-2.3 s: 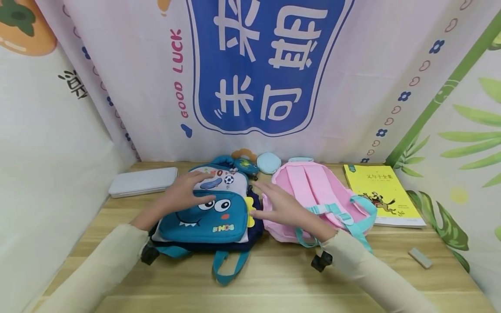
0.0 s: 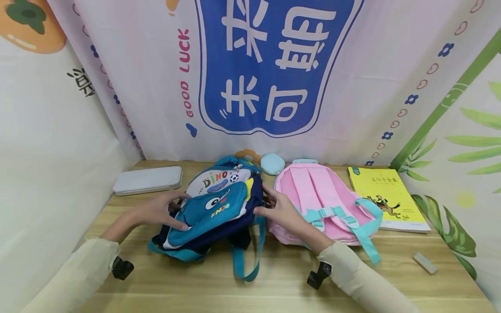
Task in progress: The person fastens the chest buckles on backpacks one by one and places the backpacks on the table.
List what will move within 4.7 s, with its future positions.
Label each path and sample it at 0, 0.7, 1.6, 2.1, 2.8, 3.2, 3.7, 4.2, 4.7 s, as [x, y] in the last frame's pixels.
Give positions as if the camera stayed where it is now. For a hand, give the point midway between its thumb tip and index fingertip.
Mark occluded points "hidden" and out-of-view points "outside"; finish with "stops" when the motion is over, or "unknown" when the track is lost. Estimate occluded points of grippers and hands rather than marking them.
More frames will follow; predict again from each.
blue dinosaur backpack: [211, 207] [221, 199] [242, 185] [232, 186] [232, 187] [223, 186] [210, 184] [202, 186] [202, 193]
left hand: [183, 211] [194, 205] [219, 202] [199, 173] [213, 151] [199, 155] [181, 155] [169, 160] [165, 173]
right hand: [249, 193] [245, 164] [223, 155] [212, 157] [218, 157] [226, 169] [234, 190] [229, 206] [228, 211]

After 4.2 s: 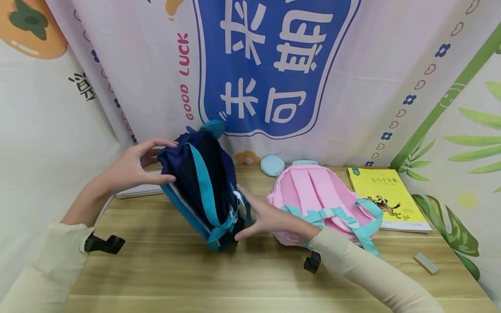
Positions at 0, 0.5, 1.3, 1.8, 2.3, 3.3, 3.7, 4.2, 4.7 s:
blue dinosaur backpack: [202, 188] [202, 194] [210, 202] [213, 206] [216, 207] stops
left hand: [169, 162] [165, 175] [165, 198] [163, 212] [165, 219] [211, 191] [232, 201] [224, 206] [212, 210]
right hand: [229, 207] [228, 213] [233, 217] [233, 222] unknown

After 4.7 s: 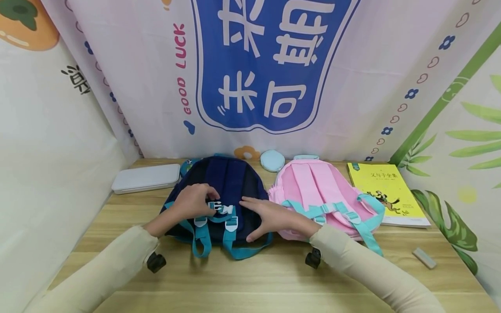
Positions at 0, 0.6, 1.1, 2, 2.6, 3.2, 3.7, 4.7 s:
left hand: [210, 206] [203, 203] [199, 200] [195, 199] [203, 201] [208, 199] [211, 198] [212, 201]
right hand: [236, 219] [231, 217] [219, 211] [207, 211] [217, 207] [222, 203] stops

